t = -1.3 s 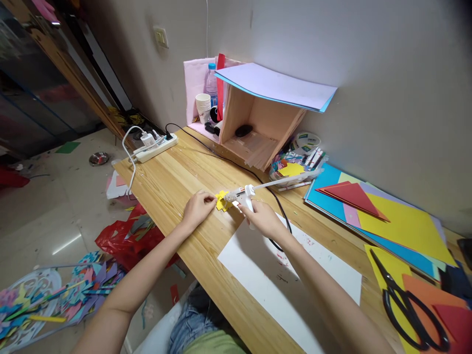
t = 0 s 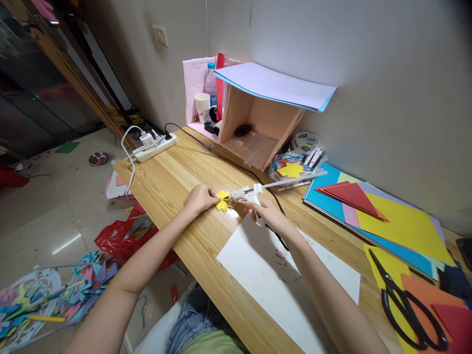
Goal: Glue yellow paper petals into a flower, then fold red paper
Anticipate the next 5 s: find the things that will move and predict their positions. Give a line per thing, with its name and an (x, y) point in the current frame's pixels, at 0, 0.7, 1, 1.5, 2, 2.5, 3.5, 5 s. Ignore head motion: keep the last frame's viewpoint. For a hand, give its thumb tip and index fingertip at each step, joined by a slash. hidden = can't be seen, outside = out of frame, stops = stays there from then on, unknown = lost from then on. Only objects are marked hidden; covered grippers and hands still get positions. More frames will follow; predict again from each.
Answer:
white hot glue gun: (249, 194) (265, 183) (265, 186) (262, 189) (245, 176) (228, 172) stops
yellow paper petal flower: (223, 201) (220, 189) (220, 187) (219, 188) (214, 188) (239, 205) (332, 234) (356, 234)
left hand: (219, 200)/(214, 199) (219, 189)/(218, 189) (222, 190)/(221, 187) (222, 191)/(222, 190) (218, 193)/(216, 193) (244, 210)/(242, 208) (337, 234)/(327, 236) (340, 227)/(329, 226)
right hand: (247, 202)/(246, 212) (262, 191)/(260, 212) (263, 193)/(253, 204) (259, 197)/(250, 204) (241, 184)/(237, 190) (232, 185)/(233, 182) (346, 237)/(337, 239) (371, 241)/(362, 242)

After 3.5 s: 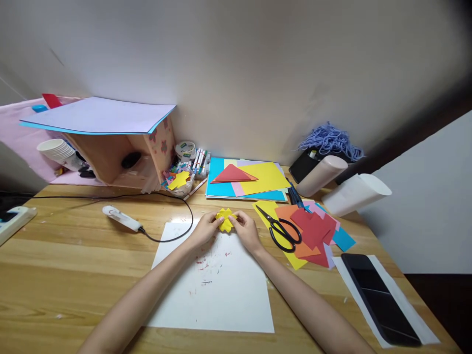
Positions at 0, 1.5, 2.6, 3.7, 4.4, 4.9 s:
yellow paper petal flower: (225, 219) (237, 209) (237, 211) stops
left hand: (227, 218)/(226, 222) (222, 213)/(223, 214) (216, 213)/(222, 210) (198, 208)/(206, 210) (183, 176)/(188, 167) (182, 174)/(186, 169)
right hand: (230, 218)/(230, 220) (244, 209)/(243, 212) stops

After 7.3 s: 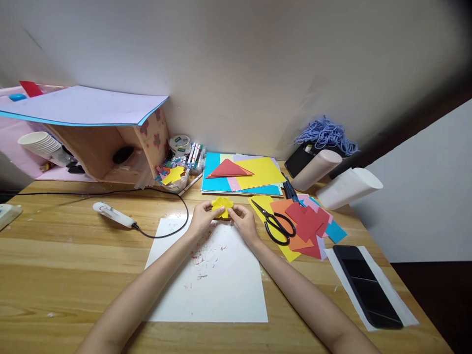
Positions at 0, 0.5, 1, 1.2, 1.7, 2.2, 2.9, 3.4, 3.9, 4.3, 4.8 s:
yellow paper petal flower: (222, 207) (224, 210) (264, 176) (259, 175) (264, 179) stops
flat yellow flower cutout: (221, 206) (225, 209) (264, 176) (259, 175) (264, 179) stops
folded red paper: (228, 169) (228, 169) (228, 169) (228, 169) (224, 169) (223, 200) (225, 209) (214, 197) (217, 218) (218, 217) (223, 230)
folded red paper triangle: hidden hidden hidden hidden hidden hidden (227, 222) (229, 209) (238, 166) (227, 174) (227, 174)
left hand: (226, 209)/(224, 206) (222, 201)/(223, 204) (219, 204)/(219, 204) (218, 203)/(219, 203) (212, 199)/(216, 202) unknown
right hand: (229, 209)/(228, 211) (233, 207)/(232, 209) (271, 175)/(273, 172) (261, 172)/(262, 168) (232, 172)/(236, 171) (243, 207)/(241, 208) (242, 223)/(236, 224) (244, 217)/(240, 217) (251, 177)/(249, 177) (231, 205)/(229, 199) (243, 235)/(233, 234)

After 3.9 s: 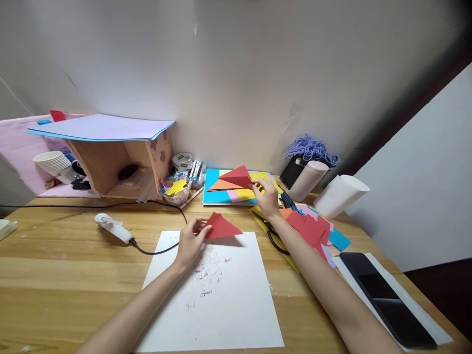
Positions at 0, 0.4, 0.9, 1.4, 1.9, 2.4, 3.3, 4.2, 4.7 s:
folded red paper: (220, 227) (220, 226) (226, 240) (225, 236) (225, 237) (226, 241) (223, 238) (223, 238) (223, 255)
folded red paper triangle: (237, 177) (228, 185) stops
left hand: (210, 226)/(208, 223) (212, 230)/(211, 232) (223, 260)/(223, 253) (215, 241)/(214, 241) (216, 241)/(218, 232) (218, 245)/(218, 236) (213, 235)/(212, 237) (213, 234)/(210, 241) (220, 251)/(212, 260)
right hand: (250, 186)/(248, 186) (233, 212)/(230, 207) (246, 245)/(237, 243) (235, 233)/(241, 238) (237, 234)/(240, 235) (238, 235)/(241, 235) (235, 236)/(239, 235) (237, 233)/(237, 234) (233, 242)/(233, 244)

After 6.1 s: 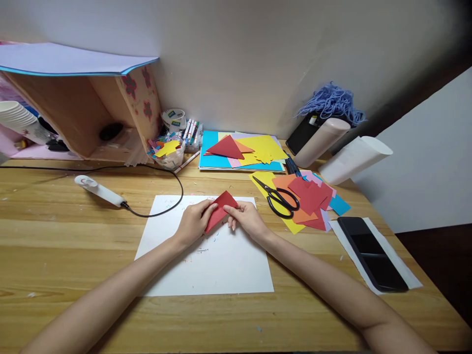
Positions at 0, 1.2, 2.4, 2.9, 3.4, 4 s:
folded red paper: (221, 209) (217, 204) stops
left hand: (215, 206)/(219, 211) (225, 212)/(223, 220) (218, 213)/(218, 209) (221, 211)/(217, 215) stops
right hand: (224, 206)/(226, 215) (228, 207)/(232, 210) (232, 202)/(240, 207) (227, 211)/(227, 209) stops

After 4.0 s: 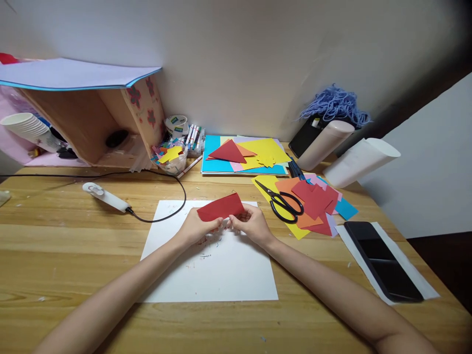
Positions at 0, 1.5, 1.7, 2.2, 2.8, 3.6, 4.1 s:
folded red paper: (221, 207) (231, 201) (226, 208) (221, 205) (223, 206) (222, 210) (228, 201)
left hand: (224, 220)/(219, 222) (211, 209)/(209, 211) (214, 208)/(215, 211) (222, 215)/(220, 213) (224, 217)/(221, 213) (220, 218)/(220, 208) (209, 207)/(208, 200)
right hand: (230, 217)/(230, 218) (235, 207)/(237, 215) (232, 213)/(233, 218) (230, 213)/(229, 212) (230, 215)/(228, 216) (232, 213)/(228, 209) (233, 208)/(232, 208)

